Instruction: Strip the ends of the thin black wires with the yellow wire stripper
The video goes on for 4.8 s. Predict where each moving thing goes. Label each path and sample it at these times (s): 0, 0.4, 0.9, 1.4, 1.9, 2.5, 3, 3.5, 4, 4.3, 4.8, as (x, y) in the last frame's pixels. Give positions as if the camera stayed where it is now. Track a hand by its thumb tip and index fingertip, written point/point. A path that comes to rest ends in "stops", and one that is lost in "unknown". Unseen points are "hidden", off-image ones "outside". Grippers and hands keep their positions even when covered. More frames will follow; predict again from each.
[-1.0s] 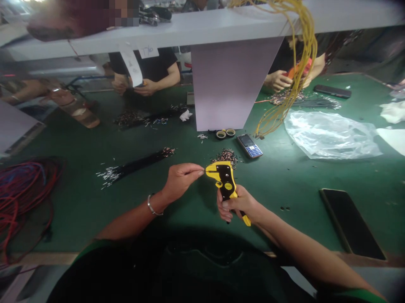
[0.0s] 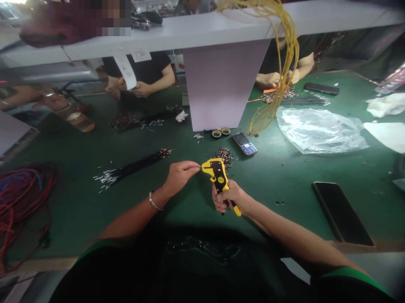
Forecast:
yellow and black wire stripper: (220, 179) (218, 176) (228, 172) (221, 178) (210, 191) (212, 195) stops
thin black wire: (201, 167) (196, 168) (192, 163) (193, 166) (191, 165) (208, 180) (214, 183) (216, 183) (217, 183) (217, 183) (213, 176)
left hand: (199, 168)/(200, 168) (197, 169)/(198, 169) (193, 163)/(190, 165) (193, 166)/(189, 168) (190, 163)/(188, 166) (201, 179)/(205, 178) (207, 188)/(212, 187) (209, 188)/(214, 187) (211, 185)/(212, 190) (210, 186)/(211, 189) (206, 175)/(202, 178)
right hand: (216, 199)/(218, 194) (218, 196)/(217, 190) (223, 188)/(221, 179) (218, 193)/(213, 185) (216, 199)/(213, 189) (215, 189)/(213, 184) (219, 185)/(218, 185) (224, 183)/(224, 184) (225, 179)/(225, 182) (226, 176)/(228, 179) (222, 179)/(223, 179)

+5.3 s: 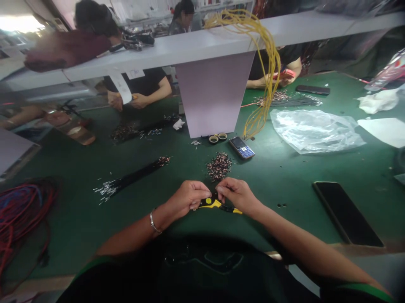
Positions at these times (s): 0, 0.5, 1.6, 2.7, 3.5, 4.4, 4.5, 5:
thin black wire: (213, 192) (215, 188) (209, 185) (214, 180) (214, 175) (209, 181) (210, 184) (215, 184)
left hand: (213, 194)/(209, 196) (210, 190)/(207, 193) (203, 183)/(204, 185) (205, 187)/(208, 181) (198, 175)/(201, 171) (199, 178)/(202, 182) (201, 181)/(204, 184) (209, 190)/(212, 185)
right hand: (216, 189)/(220, 195) (223, 179)/(228, 186) (215, 190)/(217, 192) (221, 181)/(224, 190) (229, 173)/(229, 180) (219, 182)/(222, 190) stops

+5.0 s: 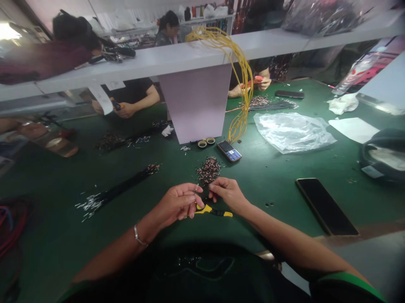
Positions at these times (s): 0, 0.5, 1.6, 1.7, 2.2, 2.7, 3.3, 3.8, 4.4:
thin black wire: (204, 190) (204, 196) (198, 198) (199, 198) (201, 197) (200, 195) (202, 198) stops
left hand: (197, 196)/(201, 191) (197, 200)/(198, 180) (194, 189)/(195, 186) (193, 189)/(194, 186) (195, 189)/(194, 187) (193, 191)/(193, 188) (197, 200)/(203, 203) (195, 198)/(197, 204) (193, 197)/(195, 201)
right hand: (208, 186)/(212, 193) (208, 195)/(209, 202) (202, 205)/(203, 213) (202, 204)/(203, 211) (204, 199)/(207, 203) (203, 199)/(206, 203) (205, 196)/(208, 200) (207, 193)/(210, 197) (207, 191)/(211, 196)

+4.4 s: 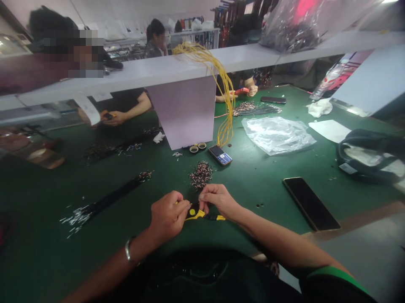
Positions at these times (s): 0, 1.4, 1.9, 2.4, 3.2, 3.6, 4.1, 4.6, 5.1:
yellow and black wire stripper: (196, 213) (196, 213) (196, 213) (196, 213) (192, 214) (194, 211) (197, 185) (199, 187) (200, 190)
thin black wire: (196, 202) (194, 201) (196, 199) (190, 193) (173, 187) (165, 183) (172, 186) (175, 187) (177, 189)
left hand: (186, 204)/(188, 207) (187, 204)/(189, 209) (189, 203)/(192, 205) (180, 192)/(180, 194) (172, 187)/(173, 188) (164, 184)/(165, 184) (169, 188)/(172, 186) (172, 187)/(174, 188) (175, 188)/(175, 190)
right hand: (199, 197)/(203, 201) (199, 193)/(204, 200) (200, 192)/(204, 198) (200, 193)/(204, 199) (208, 222)/(194, 206) (212, 219)/(197, 202) (207, 199)/(195, 187) (208, 207)/(196, 193) (206, 212)/(195, 197)

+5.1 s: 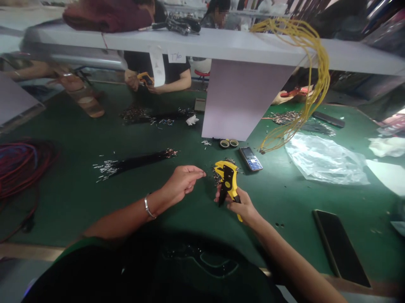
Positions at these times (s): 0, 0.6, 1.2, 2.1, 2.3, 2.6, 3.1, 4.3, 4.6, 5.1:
yellow and black wire stripper: (229, 184) (225, 186) (227, 188) (227, 192) (227, 194) (228, 194) (228, 197) (227, 198) (227, 198) (226, 192)
thin black wire: (206, 175) (209, 176) (207, 177) (204, 177) (204, 178) (204, 178) (205, 180) (204, 182) (204, 183) (203, 177)
left hand: (204, 173)/(204, 176) (206, 176)/(208, 177) (206, 175)/(206, 178) (202, 179)/(202, 181) (200, 180)/(201, 181) (201, 180)/(201, 181) (200, 181)/(202, 182) (199, 182)/(202, 183) (201, 182)/(202, 183) (202, 177)/(200, 176)
right hand: (228, 208)/(220, 189) (224, 209)/(217, 192) (229, 211)/(219, 196) (233, 220)/(218, 204) (233, 221)/(217, 205) (232, 221)/(217, 205) (232, 223)/(216, 208) (226, 222)/(219, 212) (225, 222)/(220, 212) (223, 215)/(222, 208)

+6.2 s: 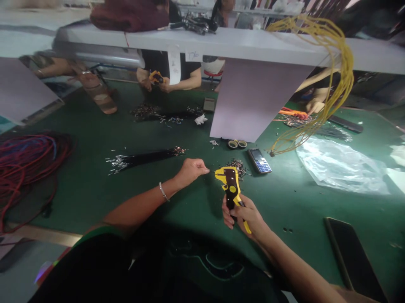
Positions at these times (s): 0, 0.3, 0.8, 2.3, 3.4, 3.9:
yellow and black wire stripper: (233, 189) (237, 185) (246, 181) (236, 189) (233, 195) (222, 202)
thin black wire: (210, 172) (211, 173) (212, 160) (213, 166) (212, 177) (201, 188)
left hand: (208, 170)/(203, 173) (211, 173)/(206, 176) (206, 164)/(211, 161) (207, 156)/(212, 157) (211, 181)/(215, 185) (202, 189)/(200, 191)
right hand: (230, 214)/(227, 203) (235, 209)/(232, 198) (243, 204)/(240, 196) (235, 215)/(231, 207) (231, 219)/(227, 208) (228, 229)/(220, 217)

